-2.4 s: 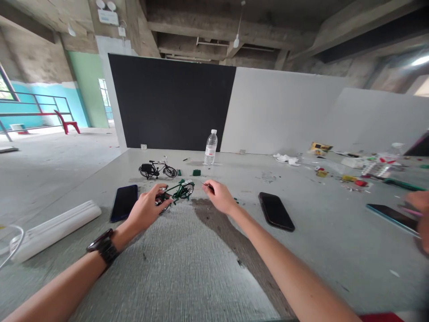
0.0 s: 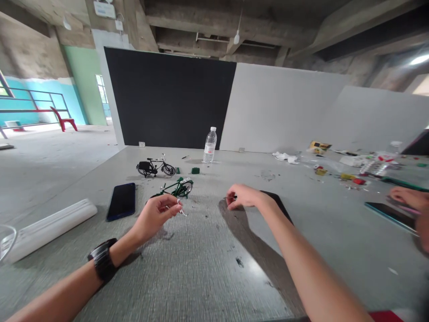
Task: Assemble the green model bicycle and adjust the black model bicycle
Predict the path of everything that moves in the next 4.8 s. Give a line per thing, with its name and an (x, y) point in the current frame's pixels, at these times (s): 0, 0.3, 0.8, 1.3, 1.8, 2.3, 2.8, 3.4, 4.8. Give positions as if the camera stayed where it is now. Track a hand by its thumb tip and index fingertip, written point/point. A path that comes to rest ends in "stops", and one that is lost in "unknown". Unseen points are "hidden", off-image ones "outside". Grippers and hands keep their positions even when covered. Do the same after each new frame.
small black screwdriver: hidden (232, 198) (230, 197) (220, 190) (200, 199) stops
left hand: (182, 206)/(180, 207) (181, 202)/(183, 206) (180, 201)/(180, 203) (183, 204)/(180, 204) (182, 207)/(180, 203) (181, 205)/(180, 199) (181, 203)/(183, 195) (182, 209)/(184, 193) (183, 203)/(186, 203)
right hand: (231, 210)/(231, 207) (228, 206)/(228, 206) (224, 203)/(225, 202) (213, 192)/(212, 192) (185, 203)/(185, 204) (185, 200)/(185, 202) (184, 202)/(185, 202) (186, 203)/(187, 203) (189, 201)/(189, 207)

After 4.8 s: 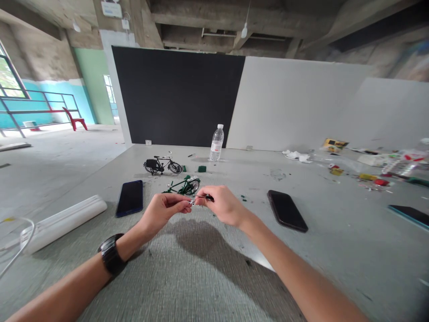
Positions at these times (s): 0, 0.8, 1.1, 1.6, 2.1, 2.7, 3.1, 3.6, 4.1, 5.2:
small black screwdriver: (207, 198) (220, 190) (221, 199) (223, 204) (224, 205) (222, 204) (221, 205) hidden hidden hidden
left hand: (189, 202)/(192, 201) (190, 203)/(186, 207) stops
right hand: (196, 200)/(195, 205) (213, 188)/(212, 196) (218, 197)/(212, 201) (220, 205)/(217, 210) (221, 204)/(213, 208) (220, 205)/(215, 208) (220, 204)/(212, 207) (218, 204)/(210, 207) (217, 204)/(210, 207) (216, 209)/(208, 211)

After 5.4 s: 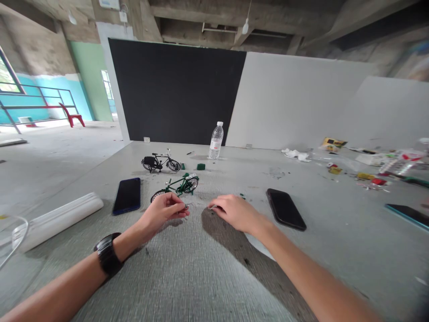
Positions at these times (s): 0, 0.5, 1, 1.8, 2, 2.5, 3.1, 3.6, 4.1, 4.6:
small black screwdriver: hidden hidden (214, 204) hidden hidden hidden (197, 202) (201, 204) stops
left hand: (190, 203)/(182, 207) (189, 204)/(182, 207) (190, 203)/(182, 206) (192, 201)/(189, 204) (191, 201)/(192, 203) (195, 206)/(195, 203) (191, 210)/(189, 200) (192, 209)/(187, 200) (191, 210)/(188, 198) (190, 209)/(187, 195)
right hand: (216, 207)/(208, 209) (215, 207)/(209, 210) (212, 203)/(205, 206) (201, 208)/(194, 209) (203, 207)/(194, 208) (205, 208)/(196, 209) (203, 205)/(194, 200) (199, 204)/(197, 198) (199, 203)/(198, 200) (200, 203)/(193, 201)

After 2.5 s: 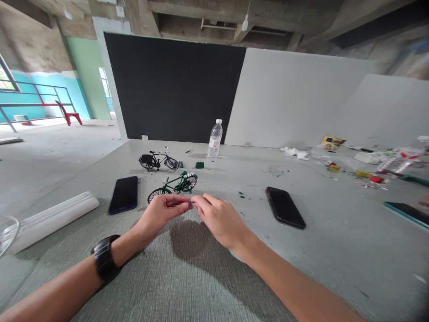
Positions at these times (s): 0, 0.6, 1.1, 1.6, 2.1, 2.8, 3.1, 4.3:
silver model handlebar: (190, 204) (185, 201) (185, 201) (186, 199) (185, 199) (190, 205) (183, 195) (184, 198)
left hand: (193, 205)/(193, 202) (190, 209)/(187, 199) (190, 208)/(185, 198) (189, 209)/(186, 196) (188, 208)/(185, 194) (192, 213)/(190, 198) (185, 202)/(183, 189) (189, 205)/(185, 194)
right hand: (203, 207)/(195, 207) (201, 204)/(193, 199) (198, 202)/(195, 197) (197, 201)/(196, 199) (198, 202)/(192, 200) (198, 201)/(195, 206) (201, 199)/(197, 202) (199, 203)/(197, 208)

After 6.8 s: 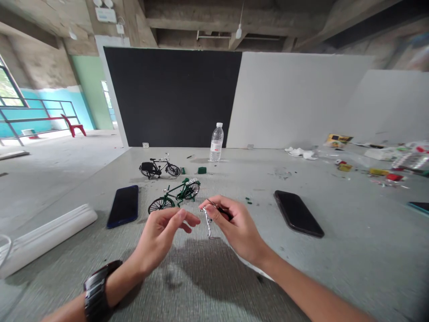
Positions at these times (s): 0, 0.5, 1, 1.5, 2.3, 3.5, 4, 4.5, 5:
small black screwdriver: (222, 211) (220, 216) (211, 220) (211, 222) (214, 227) (218, 229) (214, 202) (212, 185) (212, 185)
silver model handlebar: (208, 223) (199, 226) (190, 220) (190, 220) (192, 222) (194, 224) (188, 207) (183, 205) (192, 212)
tiny green handlebar grip: (247, 199) (247, 199) (247, 199) (247, 199) (247, 199) (247, 199) (247, 197) (247, 195) (236, 200)
left hand: (192, 210)/(200, 223) (201, 234)/(202, 225) (194, 223)/(189, 220) (194, 222)/(189, 219) (192, 227)/(189, 230) (191, 225)/(190, 235) (190, 213)/(188, 213) (188, 210)/(183, 219) (191, 210)/(195, 217)
right hand: (206, 206)/(201, 212) (202, 212)/(195, 210) (206, 222)/(208, 226) (208, 223)/(209, 229) (200, 227)/(208, 232) (196, 229)/(205, 235) (225, 192)/(226, 197) (249, 193)/(247, 191) (237, 190)/(235, 193)

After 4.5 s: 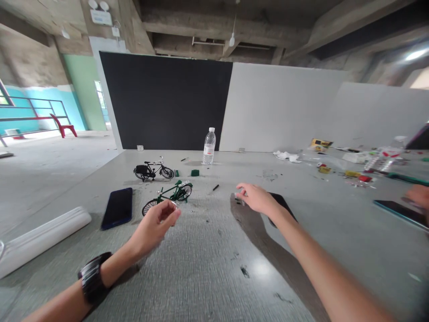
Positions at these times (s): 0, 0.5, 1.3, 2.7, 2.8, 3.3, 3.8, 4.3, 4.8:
silver model handlebar: (176, 206) (184, 212) (184, 213) (184, 223) (184, 224) (181, 214) (179, 211) (180, 213) (183, 218)
tiny green handlebar grip: (237, 196) (226, 200) (190, 212) (189, 220) (189, 220) (187, 208) (184, 201) (182, 204) (180, 207)
tiny green handlebar grip: (239, 200) (239, 200) (239, 200) (239, 200) (239, 200) (238, 202) (220, 207) (186, 217) (186, 224)
left hand: (180, 209)/(176, 219) (183, 210)/(187, 217) (182, 209)/(182, 217) (187, 219)/(184, 232) (189, 220)/(186, 232) (184, 207)/(183, 218) (183, 205)/(179, 214) (182, 204)/(178, 212) (183, 215)/(177, 216)
right hand: (238, 193)/(237, 191) (227, 190)/(225, 194) (190, 215)/(191, 211) (189, 225)/(199, 217) (188, 225)/(197, 214) (237, 201)/(239, 201) (203, 206)/(202, 208) (190, 216)/(191, 216) (191, 232)/(191, 222)

